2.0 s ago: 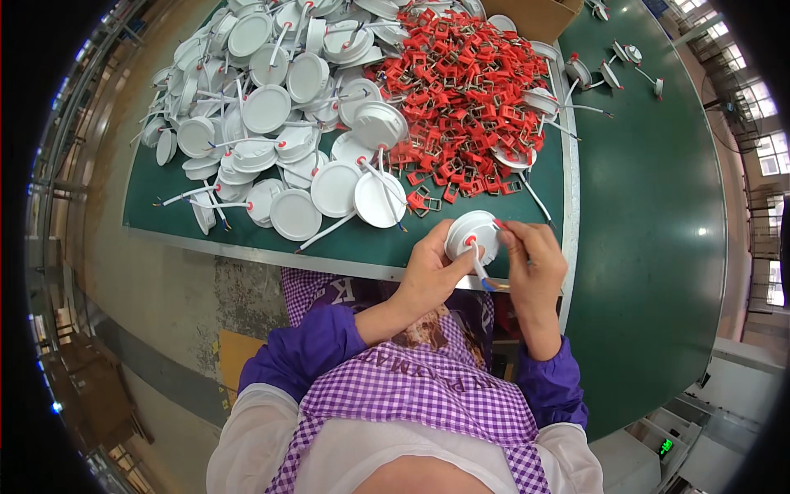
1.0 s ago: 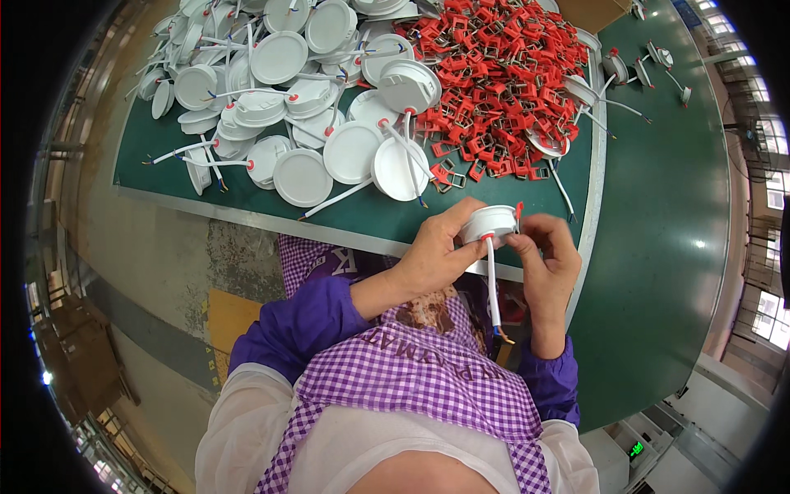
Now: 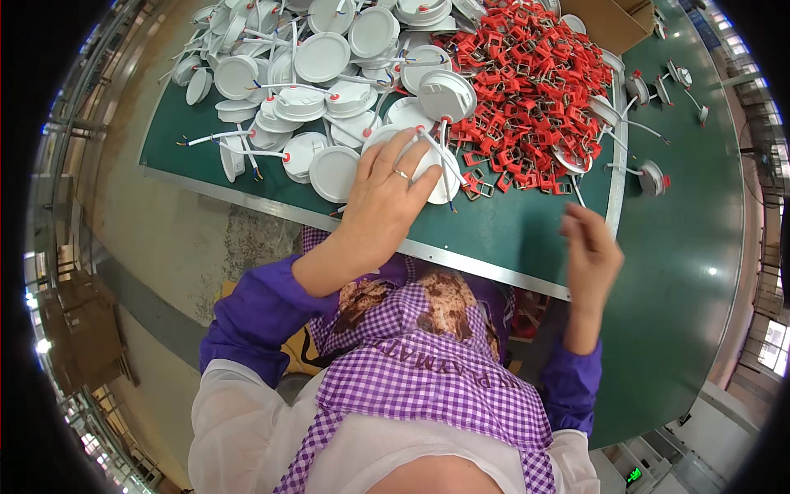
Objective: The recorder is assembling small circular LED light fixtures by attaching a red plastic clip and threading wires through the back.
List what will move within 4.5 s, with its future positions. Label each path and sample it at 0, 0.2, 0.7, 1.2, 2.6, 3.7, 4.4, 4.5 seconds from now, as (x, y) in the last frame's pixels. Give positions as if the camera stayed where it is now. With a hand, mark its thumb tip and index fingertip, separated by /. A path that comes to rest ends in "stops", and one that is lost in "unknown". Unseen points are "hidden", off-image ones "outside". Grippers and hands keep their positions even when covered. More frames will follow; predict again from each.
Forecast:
white round LED fixture with wire: (650, 178) (650, 178) (653, 208) (595, 222) (477, 233) (486, 230) stops
red plastic spring clip: (667, 182) (667, 182) (627, 208) (573, 239) (441, 242) hidden hidden hidden
red plastic spring clip: hidden hidden hidden hidden (528, 217) (509, 225) (514, 225) (518, 226)
left hand: (408, 194)/(435, 170) (417, 182)/(441, 160) (428, 196)/(447, 164) (540, 267)/(548, 229) (483, 251)/(479, 220) (491, 247)/(486, 220) (489, 247)/(487, 224) (493, 248)/(491, 225)
right hand: (569, 221)/(572, 208) (495, 203)/(497, 186) (644, 212)/(652, 199) (577, 245)/(614, 210) (539, 233)/(535, 225) (509, 243)/(512, 240) (509, 241)/(523, 215) (511, 243)/(525, 213)

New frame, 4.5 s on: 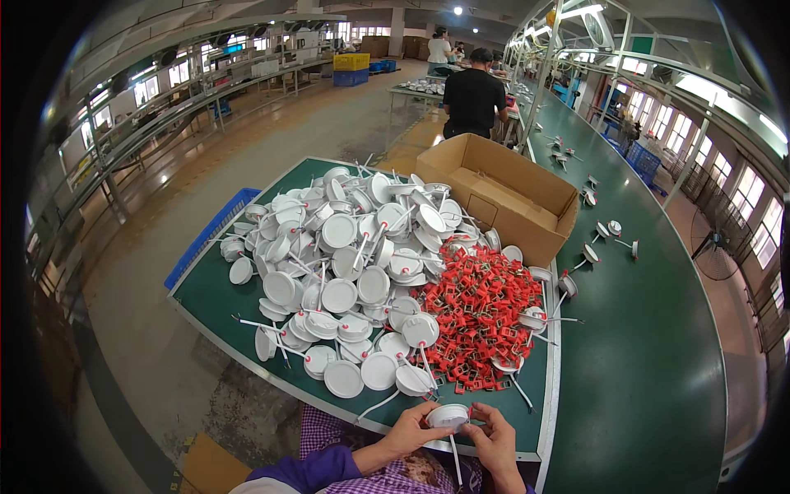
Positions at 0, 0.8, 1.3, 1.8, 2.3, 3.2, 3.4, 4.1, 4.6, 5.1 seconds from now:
white round LED fixture with wire: (448, 417) (456, 424) (585, 384) (600, 346) stops
white round LED fixture with wire: (413, 379) (413, 379) (413, 379) (418, 381) (446, 377) (461, 405) (461, 407) (453, 407) (453, 410) (455, 414)
red plastic spring clip: (470, 414) (480, 420) (599, 371) hidden hidden hidden hidden hidden hidden hidden
red plastic spring clip: hidden hidden hidden hidden (484, 393) (501, 394) (493, 400) (479, 409) stops
left hand: (451, 430)/(450, 415) (460, 438)/(460, 419) (419, 429)/(423, 419) (413, 391)/(421, 378) (447, 391)/(451, 366) (463, 406)/(466, 396) (463, 409)/(466, 398) (460, 409)/(453, 400) (465, 418)/(461, 403) (463, 425)/(461, 411)
right hand: (465, 426)/(476, 405) (473, 430)/(478, 410) (579, 399)/(591, 383) (442, 409)/(440, 399) (482, 399)/(485, 396) (508, 398)/(510, 396) (497, 410)/(500, 402) (484, 416)/(487, 412) (475, 423)/(477, 416) (475, 425)/(478, 420)

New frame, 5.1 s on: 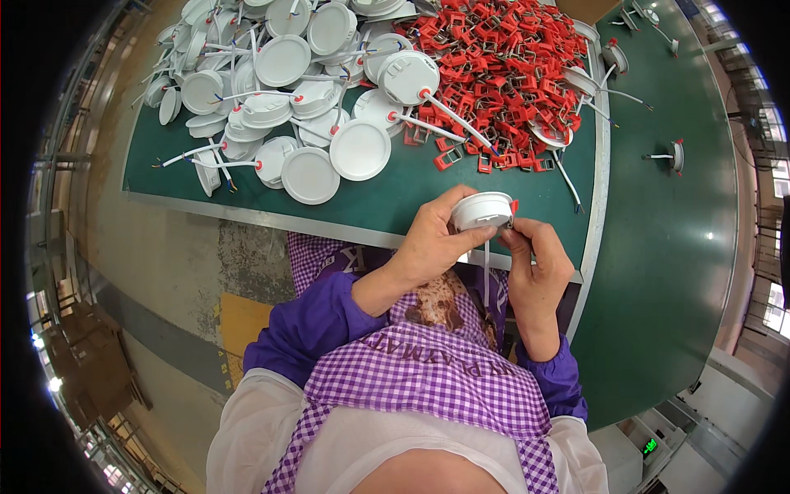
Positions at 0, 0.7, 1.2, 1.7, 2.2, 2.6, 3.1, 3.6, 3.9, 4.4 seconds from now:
white round LED fixture with wire: (481, 211) (477, 207) (475, 206) (485, 217) (485, 227) (485, 219) (487, 218) (471, 218) (461, 209) (463, 209)
red plastic spring clip: (513, 210) (514, 200) (505, 199) (517, 208) (520, 217) (512, 242) hidden hidden hidden hidden
red plastic spring clip: hidden hidden hidden hidden hidden (541, 171) (539, 187) (513, 190) (498, 207) (497, 200)
left hand: (494, 231)/(490, 207) (492, 223)/(484, 199) (490, 221)/(483, 197) (497, 235)/(492, 210) (498, 242)/(494, 212) (469, 214)/(481, 198) (490, 235)/(497, 200) (491, 229)/(479, 205) (486, 223)/(473, 200) (485, 221)/(474, 201)
right hand: (511, 230)/(515, 224) (519, 222)/(523, 210) (506, 223)/(510, 212) (516, 230)/(533, 195) (526, 225)/(528, 197) (554, 179)/(557, 172) (540, 203)/(544, 189) (517, 203)/(525, 197) (507, 222)/(512, 206) (503, 222)/(507, 202)

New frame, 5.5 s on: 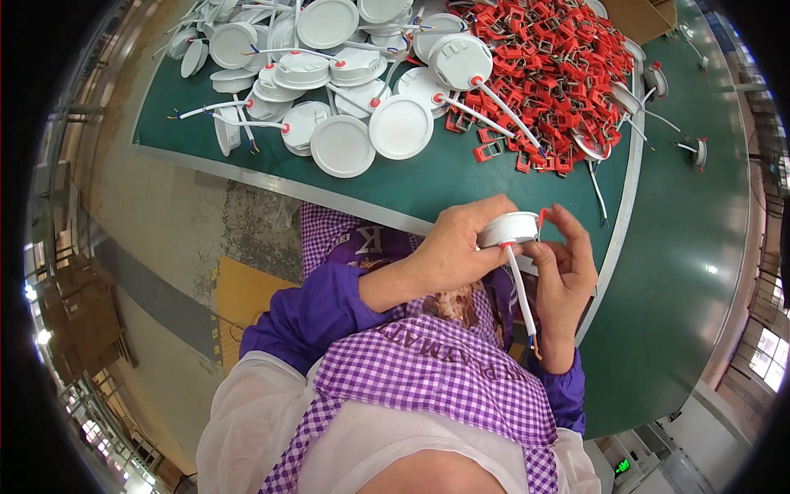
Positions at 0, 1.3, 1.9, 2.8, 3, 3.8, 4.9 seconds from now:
white round LED fixture with wire: (509, 230) (682, 257) stops
white round LED fixture with wire: (401, 126) (453, 133) (476, 201) (491, 196) (495, 202) (551, 197) (699, 233)
red plastic spring clip: hidden hidden (550, 192) (524, 191) (527, 198) (569, 183) (672, 221)
left hand: (517, 251)/(518, 224) (445, 188)/(489, 91) (484, 207)/(488, 178) (503, 212)/(499, 187) (505, 220)/(502, 194) (540, 195)/(538, 156) (555, 223)/(561, 208)
right hand: (534, 242)/(551, 216) (479, 160)/(500, 149) (556, 199)/(561, 199) (520, 213)/(524, 203) (525, 215)/(534, 194) (559, 204)/(570, 177) (686, 246)/(670, 217)

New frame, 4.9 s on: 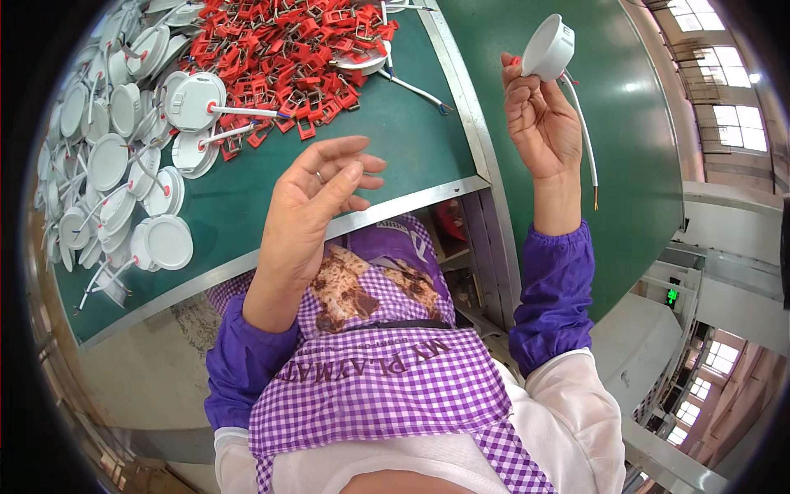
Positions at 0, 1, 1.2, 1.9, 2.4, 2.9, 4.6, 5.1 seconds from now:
white round LED fixture with wire: (548, 48) (206, 241) (216, 239) (226, 225) (243, 226) (243, 221) (295, 246) (423, 98)
red plastic spring clip: hidden hidden hidden (307, 138) (324, 174) (299, 177) (363, 184) hidden
left hand: (356, 165)/(363, 144) (273, 222)/(263, 203) (281, 223)/(267, 199) (286, 207)/(277, 190) (306, 211)/(294, 197) (307, 207)/(291, 196) (346, 246)/(341, 206) (209, 238)/(172, 208)
right hand: (550, 74)/(508, 60) (334, 123)/(331, 111) (322, 114)/(317, 101) (315, 127)/(322, 125) (324, 179)/(322, 175) (324, 192)/(311, 182) (367, 221)/(355, 167) (401, 95)/(399, 76)

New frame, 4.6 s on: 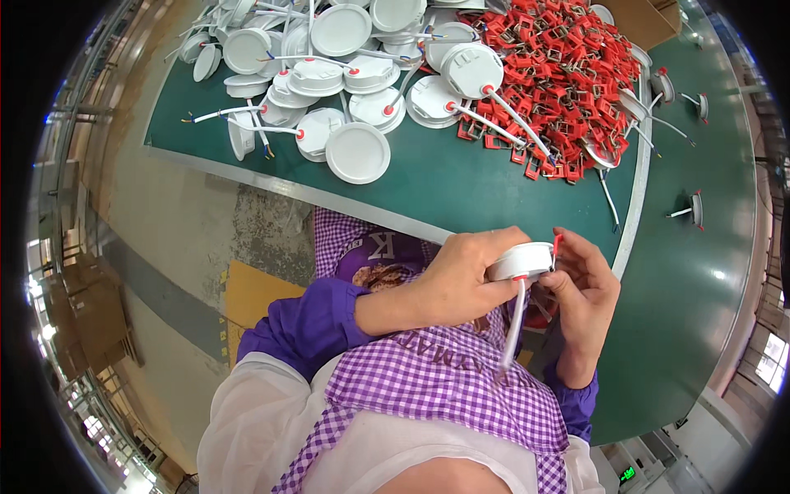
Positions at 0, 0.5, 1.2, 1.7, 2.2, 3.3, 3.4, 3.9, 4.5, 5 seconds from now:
white round LED fixture with wire: (521, 262) (670, 254) stops
white round LED fixture with wire: (358, 152) (358, 152) (408, 179) (442, 238) (493, 198) (499, 209) (499, 207) (496, 203) (494, 218) (486, 234)
red plastic spring clip: hidden hidden hidden (524, 206) (535, 210) (535, 200) (537, 202) (526, 197) (528, 209) (518, 223)
left hand: (519, 279)/(534, 248) (389, 176)/(386, 125) (368, 159)/(407, 128) (444, 224)/(461, 199) (494, 198)/(489, 180) (513, 226)/(505, 196) (513, 224)/(505, 195) (509, 216)/(502, 187) (501, 232)/(499, 207) (499, 255)/(496, 225)
right hand: (541, 271)/(558, 228) (609, 200)/(615, 184) (543, 178)/(561, 174) (529, 209)/(530, 208) (536, 217)/(539, 215) (540, 218)/(543, 214) (544, 218)/(545, 212) (528, 222)/(531, 212) (520, 231)/(533, 210) (512, 244)/(522, 209)

